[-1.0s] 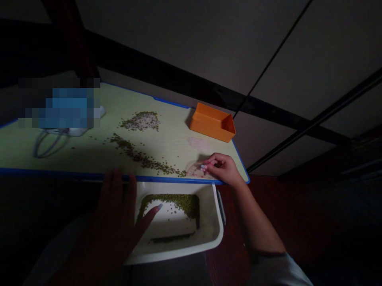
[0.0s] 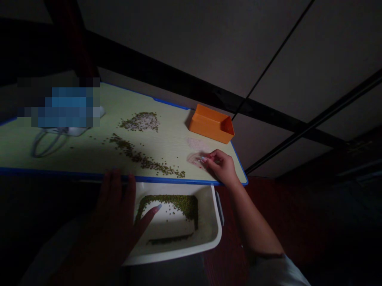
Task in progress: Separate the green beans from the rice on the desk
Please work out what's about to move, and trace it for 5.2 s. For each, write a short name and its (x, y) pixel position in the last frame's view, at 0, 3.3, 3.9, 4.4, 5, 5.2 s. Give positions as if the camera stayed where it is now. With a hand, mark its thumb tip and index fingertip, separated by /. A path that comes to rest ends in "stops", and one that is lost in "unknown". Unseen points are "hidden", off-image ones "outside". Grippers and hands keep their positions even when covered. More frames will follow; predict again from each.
clear pink plastic protractor: (197, 160) (190, 169) (189, 169) (185, 169) (179, 169) (179, 168)
right hand: (204, 159)/(208, 161) (197, 170)/(197, 166) (196, 169)/(196, 165) (192, 169)/(192, 165) (187, 168)/(186, 165) (186, 167)/(186, 164)

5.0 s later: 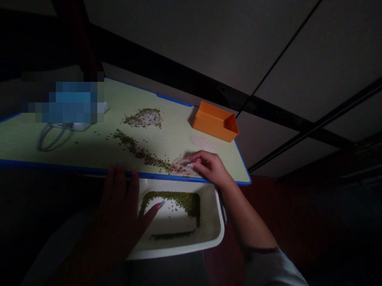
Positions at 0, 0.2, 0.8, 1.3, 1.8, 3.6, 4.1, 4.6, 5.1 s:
clear pink plastic protractor: (183, 166) (183, 165) (182, 166) (187, 167) (186, 166) (200, 153) (191, 156) (202, 160) (199, 159)
right hand: (190, 166)/(190, 162) (190, 165)/(190, 161) (189, 166)/(189, 162) (194, 165)/(196, 164) (194, 165)/(195, 164) (206, 151)/(208, 153) (201, 154)/(203, 155) (213, 156)/(214, 159) (209, 156)/(210, 159)

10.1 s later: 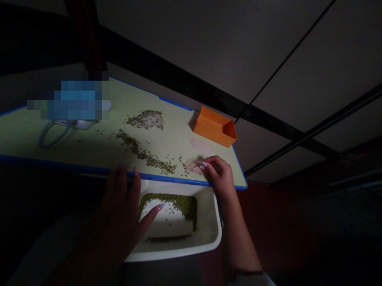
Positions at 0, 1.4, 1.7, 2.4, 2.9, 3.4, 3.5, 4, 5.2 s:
clear pink plastic protractor: (195, 165) (193, 163) (192, 164) (188, 170) (188, 171) (194, 163) (191, 166) (196, 161) (189, 162)
right hand: (205, 164)/(205, 164) (202, 161)/(202, 161) (201, 163)/(201, 162) (196, 166)/(196, 165) (198, 169)/(197, 167) (206, 162)/(207, 163) (202, 165)/(203, 165) (208, 159)/(208, 163) (199, 160)/(201, 162)

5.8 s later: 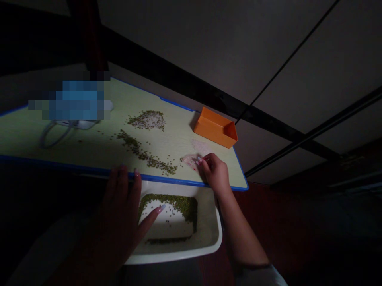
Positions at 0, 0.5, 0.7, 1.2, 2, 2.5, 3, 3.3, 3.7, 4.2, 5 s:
clear pink plastic protractor: (192, 161) (201, 156) (203, 153) (193, 150) (179, 163) (192, 167) (206, 169) (202, 171) (200, 170) (203, 166) (200, 167)
right hand: (200, 160)/(202, 162) (208, 156)/(211, 158) (210, 153)/(214, 154) (201, 149)/(205, 149) (183, 157)/(185, 155) (198, 161)/(199, 161) (215, 165)/(215, 166) (210, 167)/(210, 168) (210, 166)/(210, 169) (213, 164)/(214, 166) (210, 166)/(211, 166)

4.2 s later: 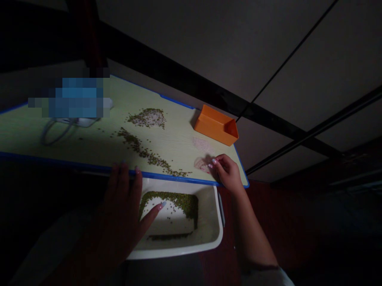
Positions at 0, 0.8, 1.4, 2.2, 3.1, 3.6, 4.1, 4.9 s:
clear pink plastic protractor: (204, 164) (201, 164) (200, 170) (197, 167) (197, 163) (199, 164) (194, 163) (200, 165)
right hand: (214, 161)/(214, 163) (211, 163)/(212, 164) (209, 167)/(209, 167) (208, 167)/(208, 167) (210, 162)/(210, 162) (209, 163)/(210, 164) (204, 159)/(202, 160) (210, 160)/(207, 161)

